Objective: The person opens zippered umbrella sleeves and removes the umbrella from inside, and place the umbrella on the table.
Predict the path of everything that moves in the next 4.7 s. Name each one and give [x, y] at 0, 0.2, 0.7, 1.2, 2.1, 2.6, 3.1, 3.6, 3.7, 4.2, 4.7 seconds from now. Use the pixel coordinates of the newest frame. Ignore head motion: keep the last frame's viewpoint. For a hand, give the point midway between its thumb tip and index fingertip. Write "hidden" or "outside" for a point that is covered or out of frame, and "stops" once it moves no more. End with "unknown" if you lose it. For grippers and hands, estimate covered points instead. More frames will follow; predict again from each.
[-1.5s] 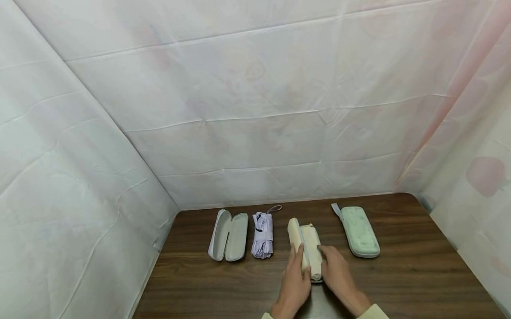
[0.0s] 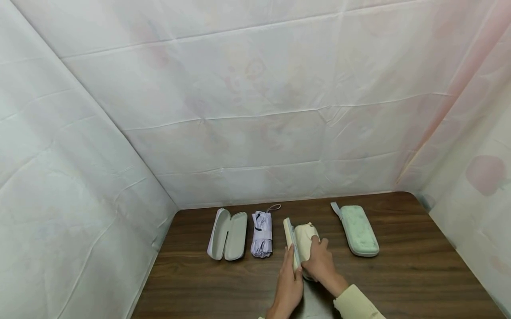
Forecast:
cream zippered umbrella case: [299, 250] [298, 249] [297, 249] [300, 247] [295, 240] [294, 237] stops
cream folded umbrella: [308, 249] [309, 250] [310, 248] [320, 237] [330, 234] stops
left hand: [296, 258] [298, 260] [297, 260] [295, 261] [284, 252] [284, 248] [285, 247] [285, 248] [285, 248] [291, 249] [327, 255]
right hand: [309, 254] [309, 252] [314, 249] [324, 239] [332, 233] [329, 234] [326, 233] [327, 234] [327, 234] [331, 231] [347, 222]

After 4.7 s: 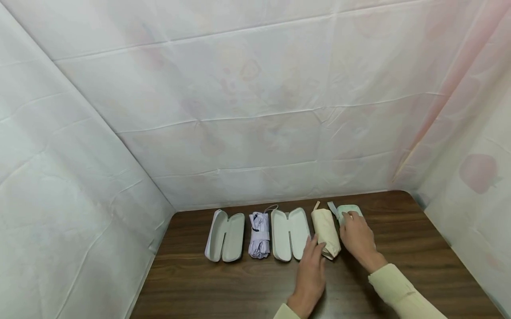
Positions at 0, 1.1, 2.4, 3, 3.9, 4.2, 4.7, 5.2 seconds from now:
mint green zippered umbrella case: [357, 230] [357, 230] [355, 231] [356, 232] [357, 237] [359, 240] [360, 243] [363, 245]
left hand: [324, 254] [368, 264] [374, 268] [371, 265] [365, 269] [365, 268] [362, 267] [367, 272]
right hand: [344, 221] [351, 214] [343, 209] [343, 212] [350, 215] [352, 217] [354, 219] [358, 220]

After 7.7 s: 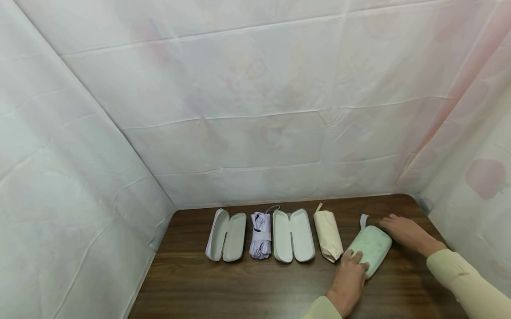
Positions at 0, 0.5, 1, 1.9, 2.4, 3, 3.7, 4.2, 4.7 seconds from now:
right hand: [386, 230] [391, 239] [394, 244] [394, 249] [394, 253] [391, 259] [388, 264] [387, 266] [386, 268]

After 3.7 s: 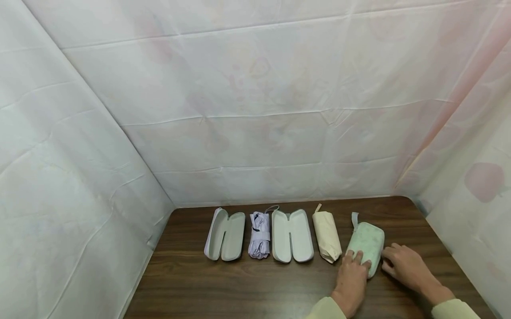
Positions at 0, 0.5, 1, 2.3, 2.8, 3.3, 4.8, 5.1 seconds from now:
right hand: [386, 265] [385, 267] [384, 269] [383, 272] [383, 277] [384, 280] [383, 285] [375, 282]

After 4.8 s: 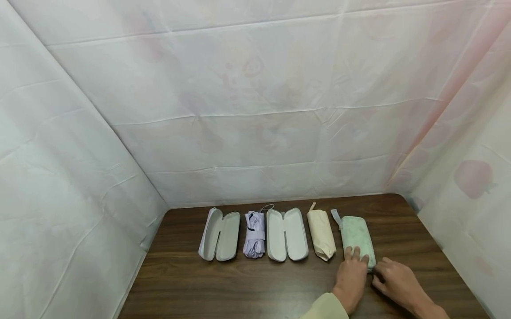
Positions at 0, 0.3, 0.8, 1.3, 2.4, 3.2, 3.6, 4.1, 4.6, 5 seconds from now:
right hand: [377, 281] [369, 279] [369, 281] [378, 284] [374, 284] [389, 290] [388, 290] [383, 290] [378, 287] [382, 288]

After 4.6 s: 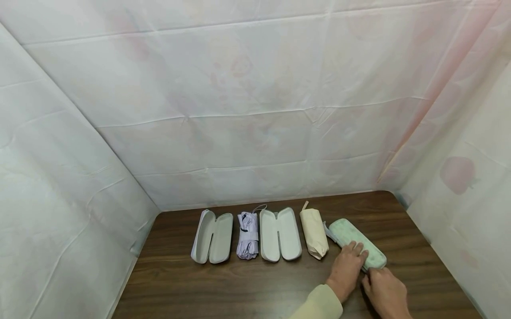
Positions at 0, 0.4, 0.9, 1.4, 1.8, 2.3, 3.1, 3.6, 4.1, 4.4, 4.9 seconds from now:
mint green zippered umbrella case: [357, 245] [359, 246] [362, 248] [365, 250] stops
right hand: [370, 283] [374, 284] [388, 283] [397, 281] [393, 281] [379, 280] [365, 275] [361, 273] [377, 259] [377, 256] [379, 260]

